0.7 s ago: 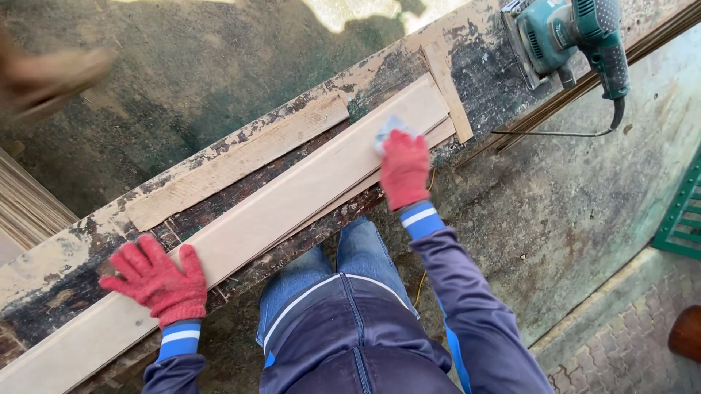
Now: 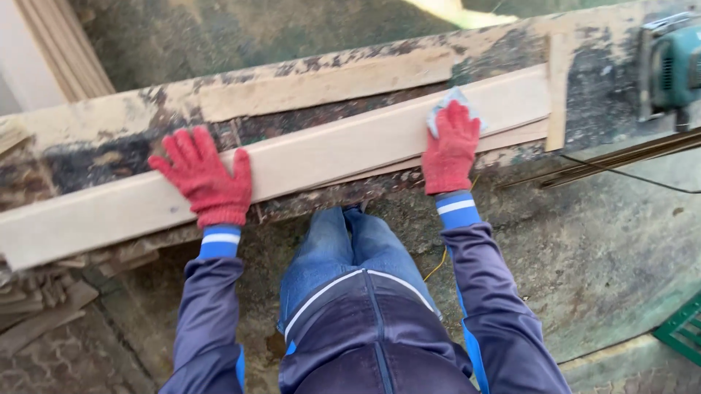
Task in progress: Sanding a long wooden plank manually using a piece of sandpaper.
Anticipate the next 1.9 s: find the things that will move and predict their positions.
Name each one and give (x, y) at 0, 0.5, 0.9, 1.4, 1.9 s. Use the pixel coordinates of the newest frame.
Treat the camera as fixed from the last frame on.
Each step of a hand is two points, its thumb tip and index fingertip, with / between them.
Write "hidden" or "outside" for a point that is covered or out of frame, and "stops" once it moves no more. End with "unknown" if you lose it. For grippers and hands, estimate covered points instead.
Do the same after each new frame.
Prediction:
light blue sandpaper piece: (455, 109) (346, 137) (148, 197) (175, 188) (423, 156)
long pale wooden plank: (283, 164) (282, 156) (263, 153) (244, 167) (260, 164)
left hand: (245, 153)/(199, 126) (95, 197)/(45, 181) (73, 194)/(42, 170) (80, 189)/(30, 171) (41, 224)/(21, 232)
right hand: (428, 130)/(438, 111) (326, 155)/(324, 142) (160, 219)/(121, 193) (183, 215)/(151, 196) (443, 158)/(443, 155)

